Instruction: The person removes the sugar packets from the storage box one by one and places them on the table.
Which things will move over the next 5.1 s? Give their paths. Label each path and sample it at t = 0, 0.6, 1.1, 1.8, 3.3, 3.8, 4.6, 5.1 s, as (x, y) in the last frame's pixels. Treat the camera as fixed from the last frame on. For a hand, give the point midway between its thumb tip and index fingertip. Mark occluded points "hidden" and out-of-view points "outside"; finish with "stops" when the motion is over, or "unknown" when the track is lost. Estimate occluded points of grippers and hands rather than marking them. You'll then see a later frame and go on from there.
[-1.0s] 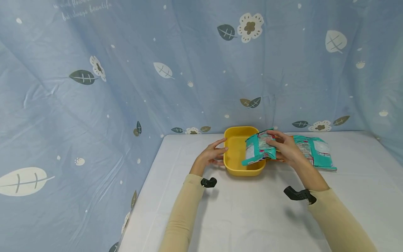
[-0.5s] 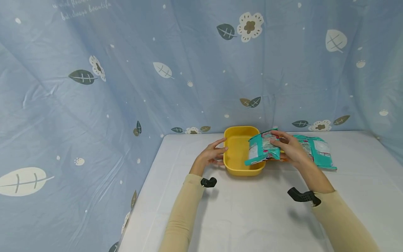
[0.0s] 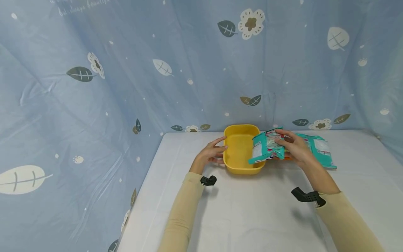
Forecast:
teal candy packet: (268, 146) (270, 146) (275, 147) (279, 149) (284, 159) (284, 161) (285, 165) (285, 169)
right hand: (276, 134) (279, 134) (285, 136) (290, 137) (294, 148) (294, 150) (293, 155) (293, 157)

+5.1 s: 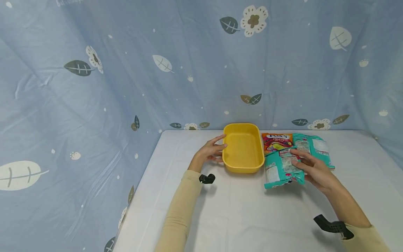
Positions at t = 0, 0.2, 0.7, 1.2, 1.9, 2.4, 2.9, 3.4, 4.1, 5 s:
teal candy packet: (284, 168) (283, 170) (283, 172) (283, 173) (283, 175) (284, 176) stops
right hand: (292, 157) (292, 157) (291, 161) (293, 163) (292, 165) (292, 166) (293, 168) (293, 170) stops

